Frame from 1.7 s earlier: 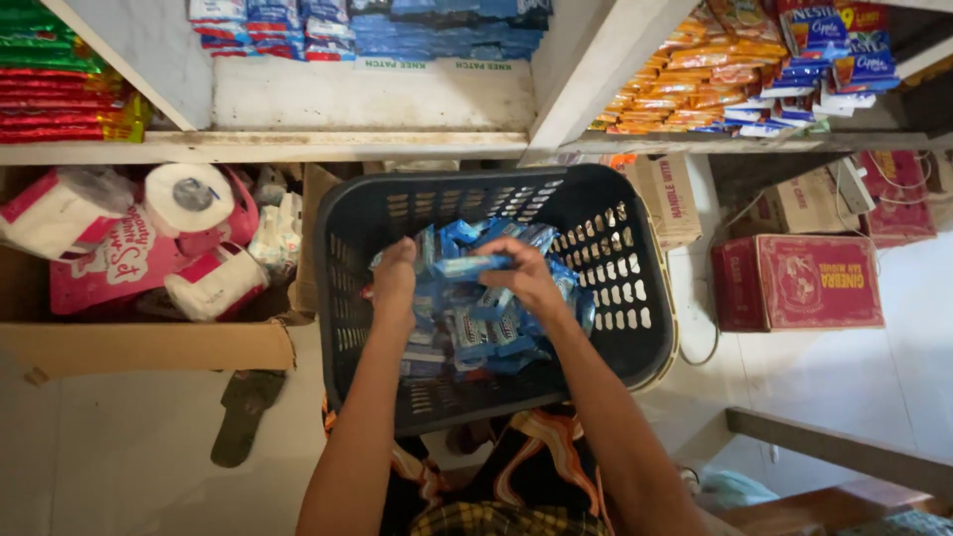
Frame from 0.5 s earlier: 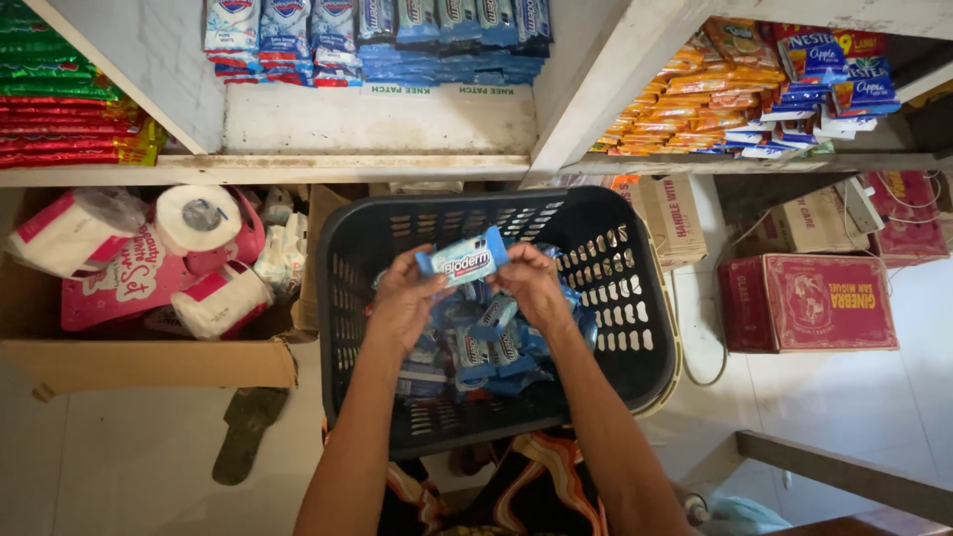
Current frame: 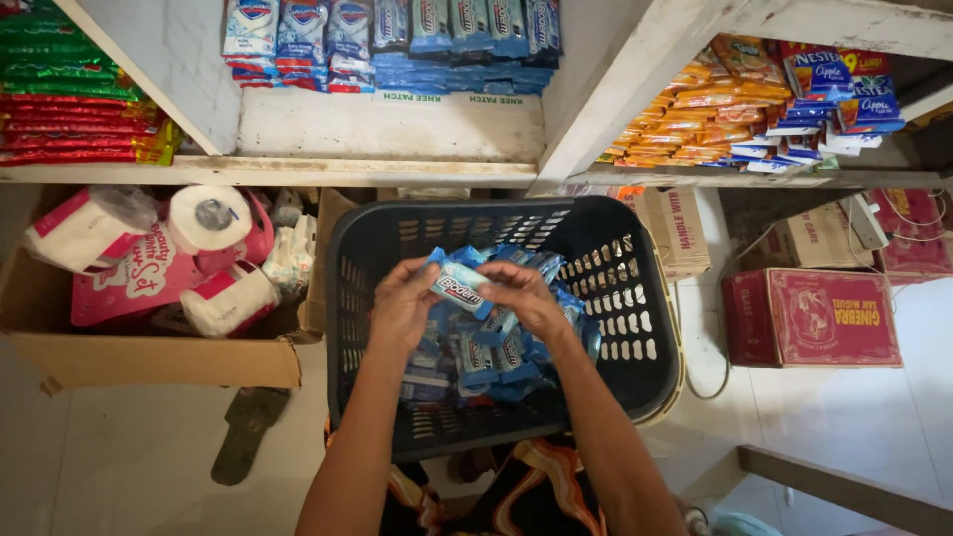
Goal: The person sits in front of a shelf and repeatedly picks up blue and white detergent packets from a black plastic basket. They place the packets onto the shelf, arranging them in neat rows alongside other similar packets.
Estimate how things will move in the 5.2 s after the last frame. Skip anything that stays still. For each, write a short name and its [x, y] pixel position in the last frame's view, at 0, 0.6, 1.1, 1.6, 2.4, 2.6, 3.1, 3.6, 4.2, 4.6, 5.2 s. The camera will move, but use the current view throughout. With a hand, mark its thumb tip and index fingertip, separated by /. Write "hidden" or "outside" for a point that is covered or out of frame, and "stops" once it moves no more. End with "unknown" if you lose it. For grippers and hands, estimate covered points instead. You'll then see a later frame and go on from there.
light blue Bioderm soap packet: [462, 284] [443, 264] [406, 202] [369, 75] [375, 21] [373, 20] [371, 9] outside outside hidden hidden
left hand: [431, 268]/[433, 261] [448, 284]/[446, 269] [412, 225]/[390, 193] [374, 103]/[360, 83] [376, 43]/[377, 36] [365, 43]/[363, 16] [375, 53]/[385, 9] [336, 35]/outside [408, 280]/[415, 242] [404, 266]/[404, 258] [381, 243]/[386, 232]
right hand: [483, 289]/[478, 272] [470, 291]/[463, 273] [460, 211]/[460, 195] [438, 175]/[436, 157] [425, 186]/[424, 159] [424, 185]/[422, 162] [424, 186]/[419, 164] [430, 185]/[426, 166] [481, 223]/[475, 225] [536, 256]/[533, 251] [501, 270]/[501, 263]

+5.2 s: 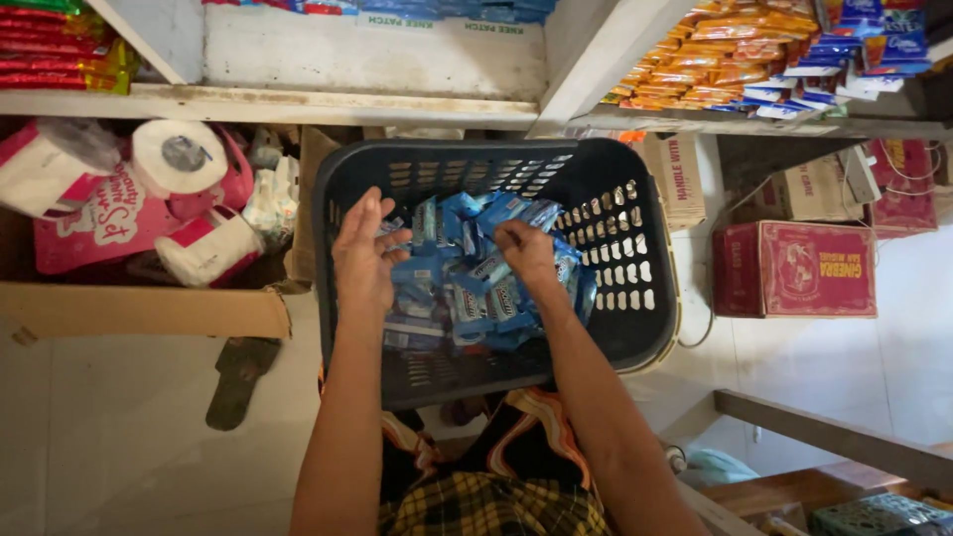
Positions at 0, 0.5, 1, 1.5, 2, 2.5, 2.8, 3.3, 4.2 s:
blue Bioderm soap packet: hidden hidden hidden hidden [414, 269] [438, 237] [461, 220] [484, 223] hidden
left hand: [371, 204]/[375, 191] [381, 215]/[383, 202] [381, 213]/[382, 199] [372, 208]/[376, 191] [364, 206]/[371, 189] [410, 217]/[413, 207] [401, 210]/[402, 200] [352, 216]/[371, 195] [409, 237]/[402, 208]
right hand: [499, 235]/[499, 228] [501, 242]/[496, 237] [500, 235]/[494, 232] [449, 271]/[450, 268] [437, 282]/[425, 258] [456, 261]/[442, 234] [471, 245]/[466, 221] [410, 252]/[403, 239] [431, 241]/[438, 228]

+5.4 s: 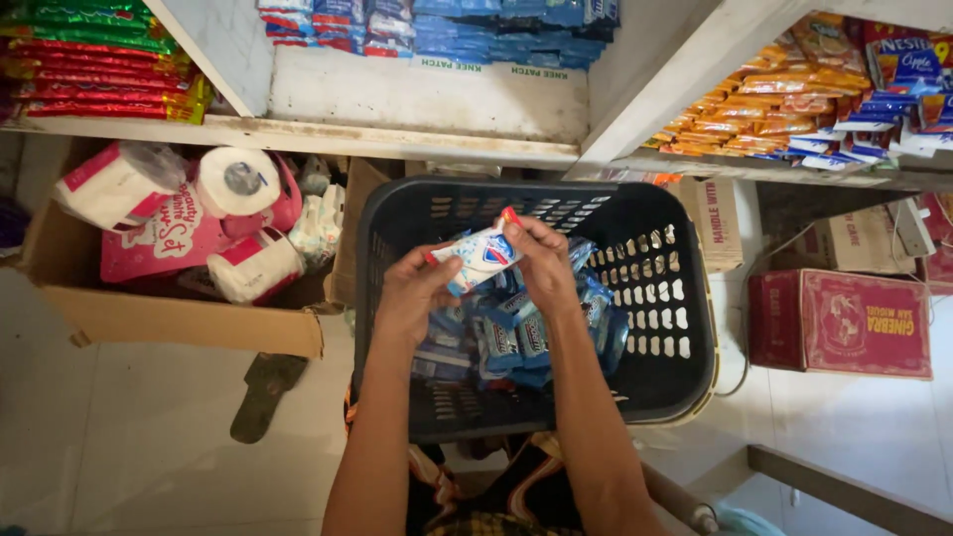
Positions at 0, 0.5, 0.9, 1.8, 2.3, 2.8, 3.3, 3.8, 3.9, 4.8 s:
white Safeguard soap packet: [476, 255] [476, 247] [468, 234] [469, 250] [453, 236] [445, 235] [391, 185] [356, 35] [359, 22] outside
left hand: [456, 260]/[456, 249] [446, 255]/[446, 238] [440, 261]/[435, 258] [450, 275]/[441, 249] [440, 267]/[432, 244] [438, 268]/[428, 247] [389, 217]/[380, 200] [355, 58]/[336, 58] [357, 40]/[339, 42] outside/[365, 0]
right hand: [513, 229]/[505, 224] [518, 225]/[510, 223] [506, 238]/[500, 221] [513, 242]/[504, 242] [480, 257]/[481, 221] [464, 263]/[466, 229] [463, 274]/[464, 251] [431, 173]/[427, 143] [427, 169]/[426, 135] [429, 175]/[425, 150]

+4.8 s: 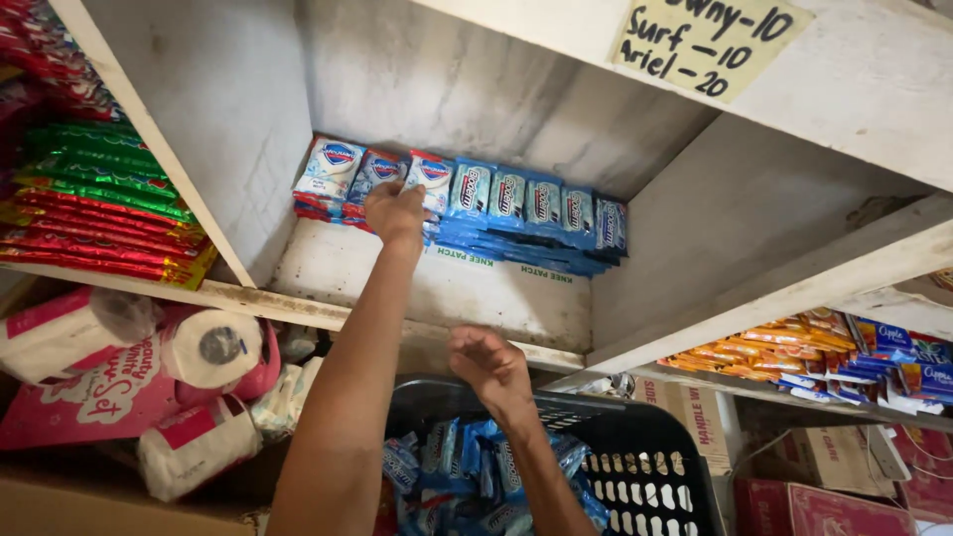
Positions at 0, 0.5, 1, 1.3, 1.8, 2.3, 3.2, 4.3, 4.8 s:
white Safeguard soap packet: [427, 182] [427, 185] [447, 197] stops
left hand: [421, 185]/[411, 185] [419, 197]/[404, 182] [422, 289]/[409, 273] [436, 448]/[442, 419] [425, 451]/[431, 434] [419, 436]/[408, 407] [428, 428]/[421, 404] [467, 452]/[465, 425] [457, 439]/[462, 429]
right hand: [454, 361]/[455, 338] [452, 362]/[451, 339] [454, 363]/[453, 344] [459, 400]/[460, 377] [486, 459]/[482, 443] [448, 478]/[444, 459] outside/[455, 520] outside/[513, 468] [515, 486]/[513, 464]

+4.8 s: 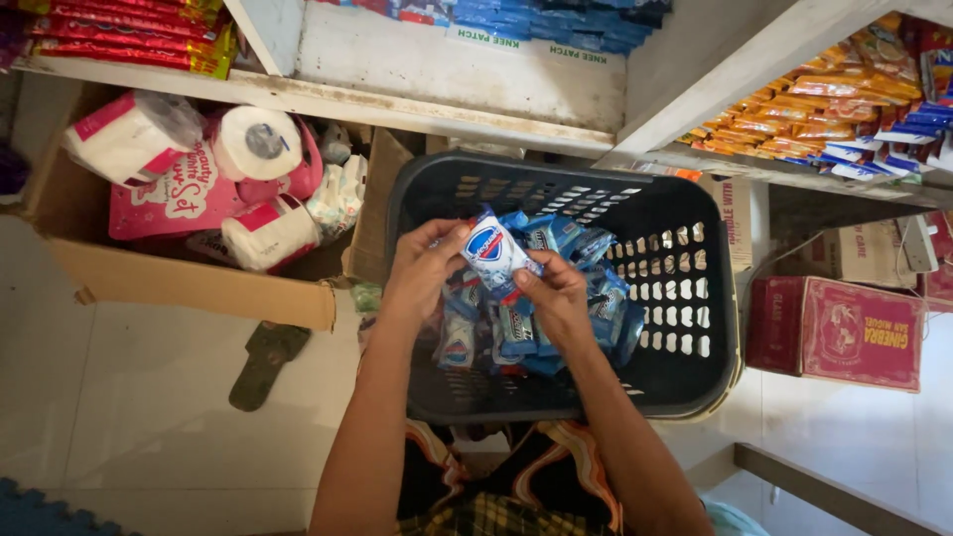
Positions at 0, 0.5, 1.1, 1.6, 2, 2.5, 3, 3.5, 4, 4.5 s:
lavender-blue Safeguard soap packet: [496, 255] [483, 252] [492, 264] [494, 288] [507, 296] [509, 303] [515, 293] [506, 273] [508, 271] [476, 229]
left hand: [462, 230]/[468, 224] [453, 228]/[449, 231] [476, 245]/[474, 239] [496, 284]/[501, 266] [505, 296]/[509, 278] [502, 317]/[502, 292] [500, 312]/[504, 294] [491, 300]/[496, 275] [488, 296]/[493, 269] [464, 263]/[464, 234]
right hand: [520, 273]/[518, 257] [523, 270]/[523, 265] [510, 281]/[502, 266] [532, 266]/[525, 261] [522, 273]/[519, 256] [525, 271]/[523, 266] [556, 259]/[545, 259] [543, 262]/[541, 259] [542, 266]/[540, 265] [516, 257]/[515, 239]

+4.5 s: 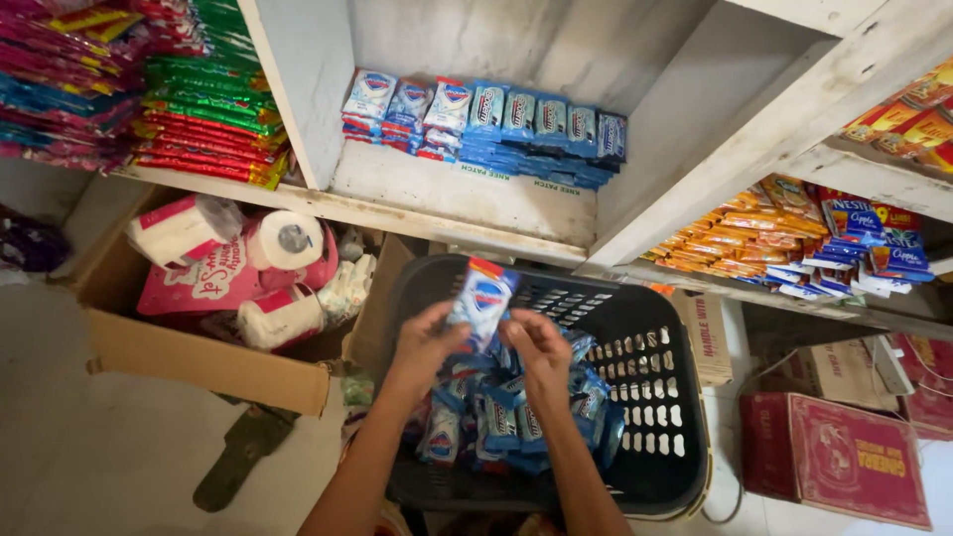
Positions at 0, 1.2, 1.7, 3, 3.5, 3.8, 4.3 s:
lavender-blue Safeguard soap packet: [482, 302] [397, 113] [412, 98] stops
white Safeguard packet with red edge: [439, 432] [439, 432] [439, 432] [439, 432] [439, 432] [439, 432] [462, 403]
left hand: [470, 330]/[472, 307] [388, 127]/[372, 118] [406, 107]/[395, 97] [451, 276]/[445, 258] [461, 276]/[459, 267] [467, 278]/[464, 263] [469, 285]/[467, 258]
right hand: [515, 328]/[515, 313] [456, 239]/[460, 245] [451, 238]/[456, 243] [453, 240]/[455, 243] [503, 301]/[498, 305] [492, 330]/[489, 323] [439, 411]/[427, 389]

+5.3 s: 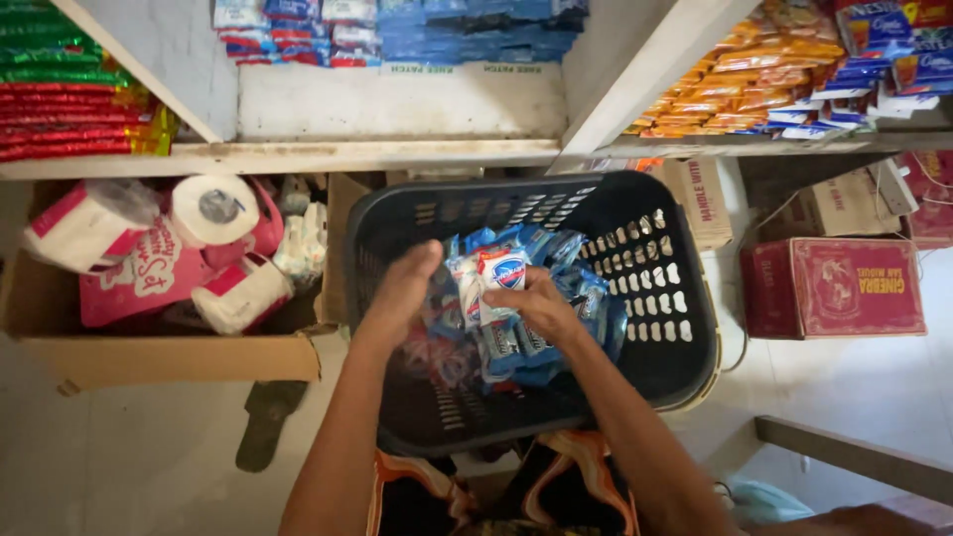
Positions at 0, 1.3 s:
white Safeguard packet with red edge: [490, 281] [459, 247]
left hand: [436, 253]/[436, 245] [409, 227]/[435, 216]
right hand: [488, 301]/[480, 286] [479, 278]/[475, 280]

